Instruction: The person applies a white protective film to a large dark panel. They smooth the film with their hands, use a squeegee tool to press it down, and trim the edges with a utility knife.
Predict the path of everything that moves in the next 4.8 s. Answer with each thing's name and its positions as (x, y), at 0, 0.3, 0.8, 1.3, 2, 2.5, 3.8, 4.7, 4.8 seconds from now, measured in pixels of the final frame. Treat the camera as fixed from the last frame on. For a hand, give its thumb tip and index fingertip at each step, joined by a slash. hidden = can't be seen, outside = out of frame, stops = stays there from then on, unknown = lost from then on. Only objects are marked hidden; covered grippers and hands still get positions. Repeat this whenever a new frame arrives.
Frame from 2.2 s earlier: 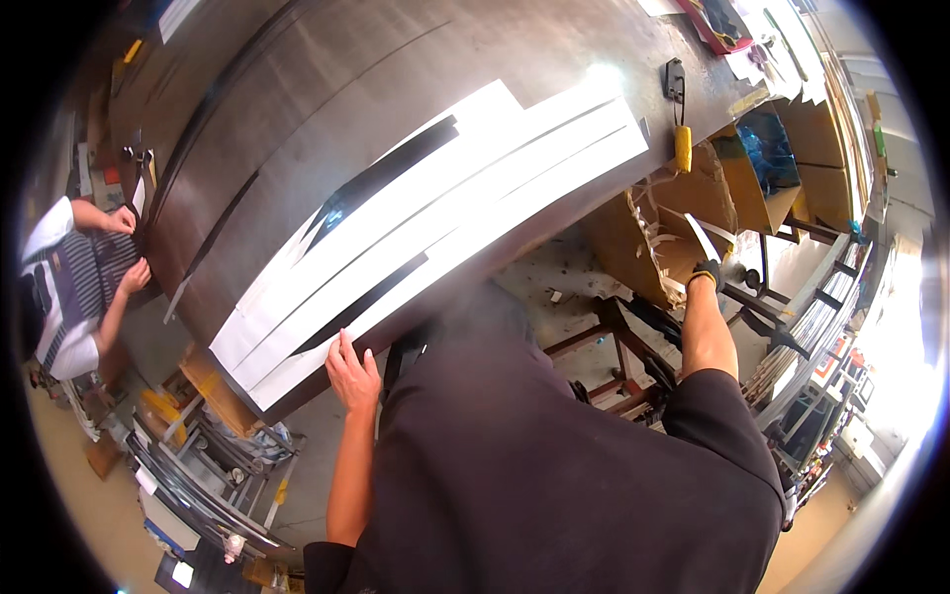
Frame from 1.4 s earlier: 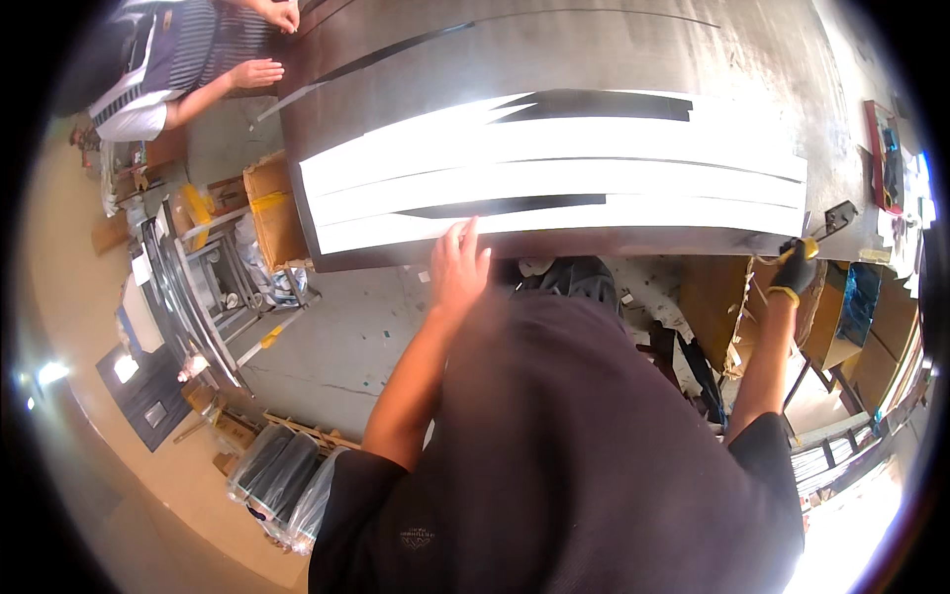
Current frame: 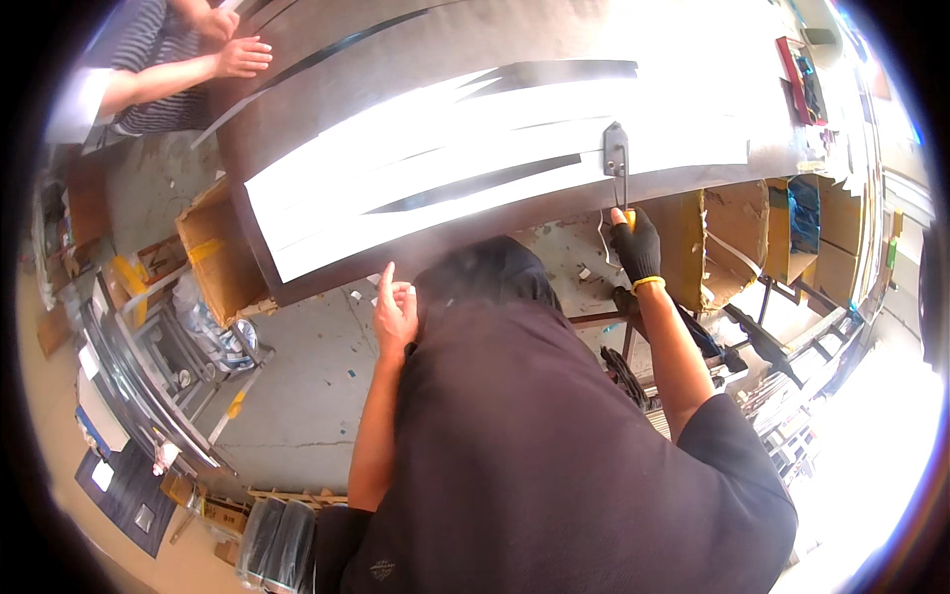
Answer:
yellow-handled sealing iron: (619, 175) (542, 189) (278, 280) (381, 277) (761, 172) (773, 147) stops
left hand: (410, 289)/(390, 262) (396, 302)/(376, 277) (337, 353)/(325, 340) (363, 323)/(358, 311) (446, 285)/(435, 277) (467, 297)/(455, 290) (477, 281)/(467, 278) (502, 348)/(498, 353) (532, 391)/(529, 397)
right hand: (612, 213)/(615, 227) (541, 233)/(555, 239) (312, 304)/(323, 295) (424, 313)/(429, 290) (745, 178)/(748, 188) (660, 149)/(659, 138) (674, 145)/(672, 143) (662, 153)/(657, 140) (662, 152)/(656, 138)

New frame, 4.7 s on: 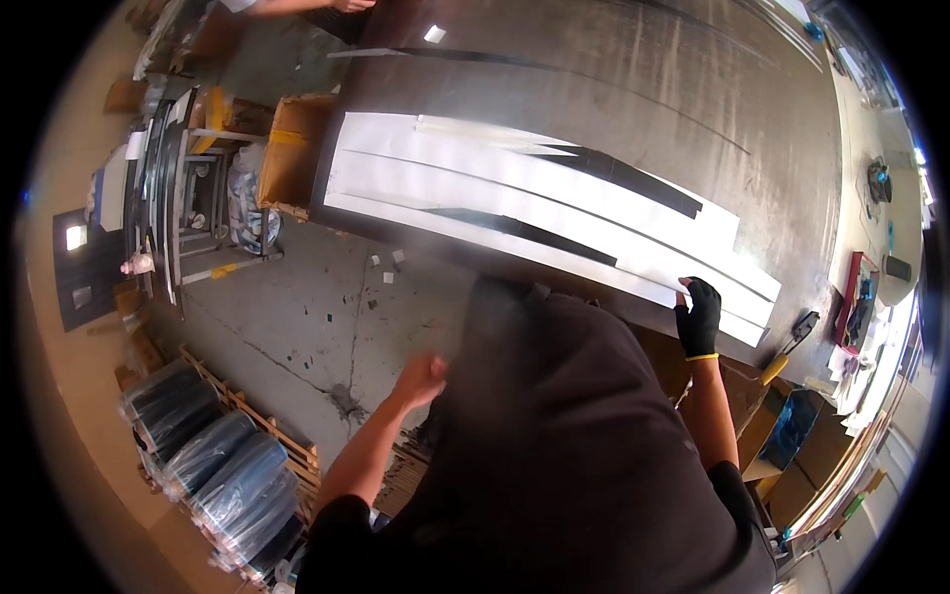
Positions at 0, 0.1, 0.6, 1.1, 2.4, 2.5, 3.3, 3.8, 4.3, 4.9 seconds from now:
tapered black film strip on a thin rod: (555, 241) (554, 241) (554, 241) (545, 240) (548, 242) (558, 245) (555, 246) (539, 239) (536, 237) (526, 233)
left hand: (450, 370)/(445, 372) (449, 418)/(444, 423) (410, 464)/(413, 464) (349, 445)/(352, 444) (436, 216)/(438, 211) (437, 217)/(435, 213) (430, 216)/(425, 212) (472, 228)/(473, 223) (497, 228)/(495, 227) (390, 205)/(389, 200)
right hand: (682, 295)/(683, 281) (681, 293)/(683, 278) (636, 272)/(639, 260) (558, 251)/(562, 245) (456, 223)/(461, 219) (468, 227)/(473, 223) (638, 282)/(649, 279) (550, 256)/(557, 251) (528, 242)/(533, 239) (528, 241)/(535, 239)

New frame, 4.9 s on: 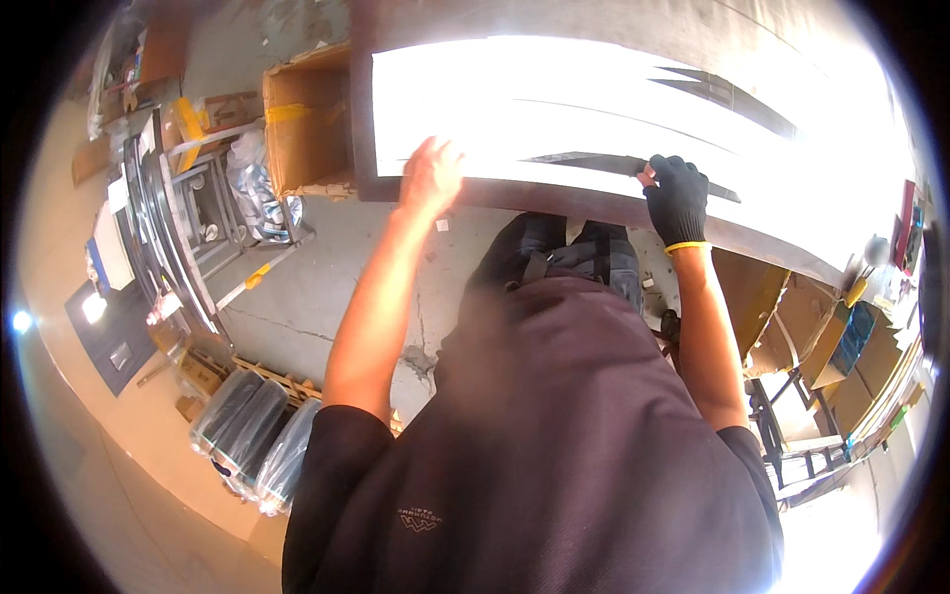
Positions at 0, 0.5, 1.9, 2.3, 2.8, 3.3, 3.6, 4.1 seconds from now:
tapered black film strip on a thin rod: (635, 166) (634, 166) (642, 169) (657, 175) stops
left hand: (464, 157)/(458, 151) (388, 167)/(383, 163) (442, 190)/(434, 163) stops
right hand: (643, 177)/(652, 174) (647, 176)/(654, 173) (649, 180)/(656, 177) (681, 220)/(691, 198) (681, 217)/(693, 192) stops

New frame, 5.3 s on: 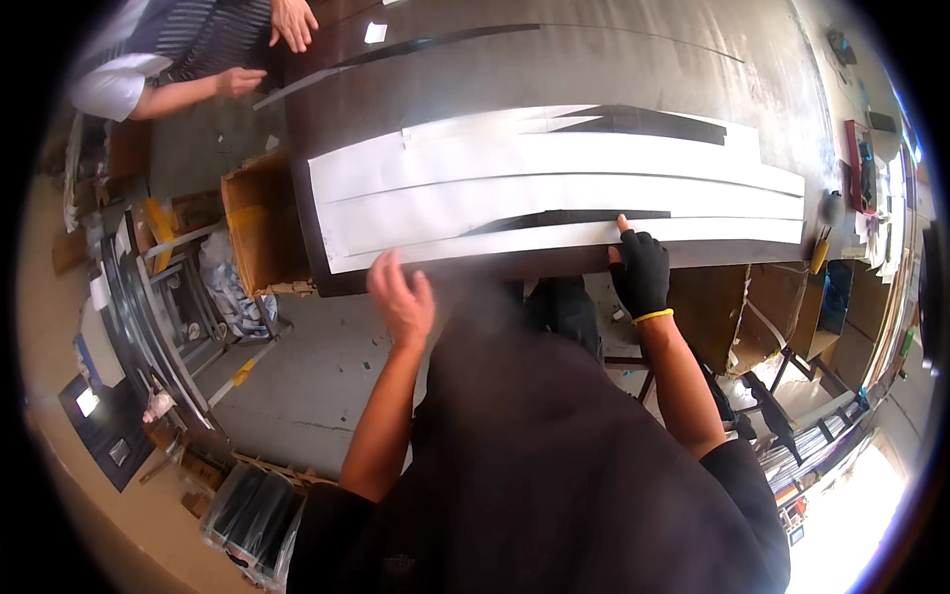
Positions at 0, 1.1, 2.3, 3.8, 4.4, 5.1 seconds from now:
tapered black film strip on a thin rod: (582, 217) (582, 217) (582, 217) (582, 217) (584, 207) (582, 196)
left hand: (418, 274)/(395, 249) (501, 268)/(488, 228) (514, 271)/(504, 232) (499, 252)/(472, 221) (449, 250)/(437, 238) (439, 219)/(467, 181)
right hand: (615, 252)/(622, 217) (506, 271)/(500, 230) (473, 285)/(444, 251) (702, 226)/(698, 210) (719, 214)/(720, 209) (741, 200)/(742, 198)

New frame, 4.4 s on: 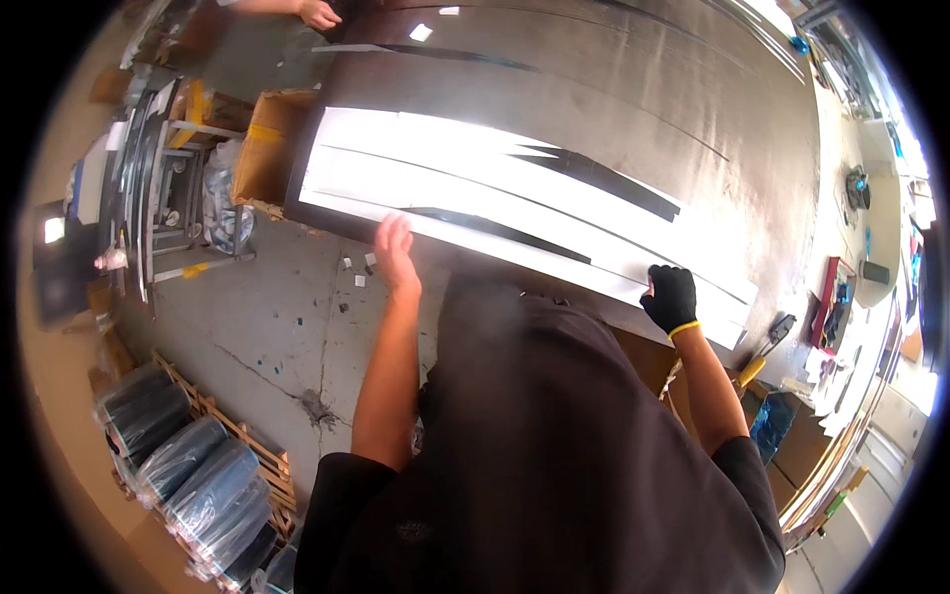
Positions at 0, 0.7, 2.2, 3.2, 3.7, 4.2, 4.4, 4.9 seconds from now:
tapered black film strip on a thin rod: (527, 239) (526, 227) (487, 100) (482, 91) stops
thin black rod: (542, 205) (542, 205) (542, 205) (542, 205) (547, 216) (539, 215) (538, 232) (540, 219)
thin black rod: (542, 203) (542, 203) (542, 203) (542, 203) (547, 215) (539, 212) (538, 228) (540, 217)
left hand: (395, 222)/(393, 211) (397, 191)/(433, 173) (435, 238)/(451, 229) (442, 224)/(453, 221) (450, 228)/(461, 223) stops
right hand: (652, 290)/(654, 285) (673, 278)/(673, 274) (624, 130)/(621, 112) (688, 276)/(690, 274) (693, 283)/(696, 277) (711, 285)/(717, 278) (708, 290)/(713, 283) (703, 288)/(708, 281)

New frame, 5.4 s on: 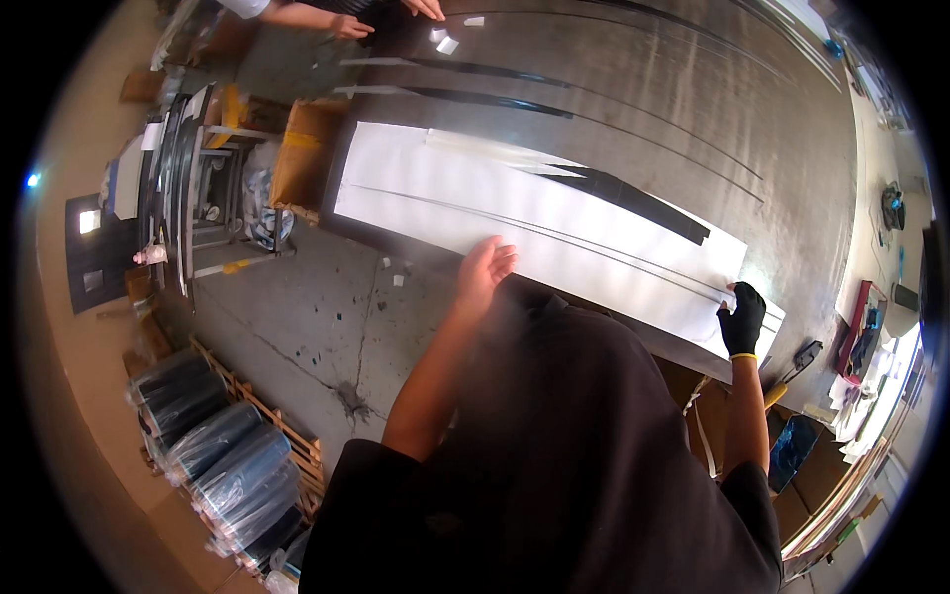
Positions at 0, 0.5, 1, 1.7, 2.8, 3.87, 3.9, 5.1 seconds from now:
thin black rod: (564, 242) (567, 250) (564, 254) (556, 265) (569, 270) stops
thin black rod: (567, 235) (567, 247) (564, 248) (561, 247) (564, 235) (592, 242) stops
left hand: (485, 242)/(496, 238) (487, 243)/(497, 237) (487, 242)/(498, 239) (486, 256)/(492, 257) (488, 255)/(493, 257) (535, 237)/(536, 207) (542, 232)/(543, 199) (548, 193)/(526, 177)
right hand: (727, 304)/(732, 288) (723, 308)/(727, 303) (734, 315)/(742, 310) (700, 328)/(704, 325) (722, 304)/(725, 304) (707, 260)/(700, 250) (708, 257)/(701, 248) (720, 235)/(711, 232)

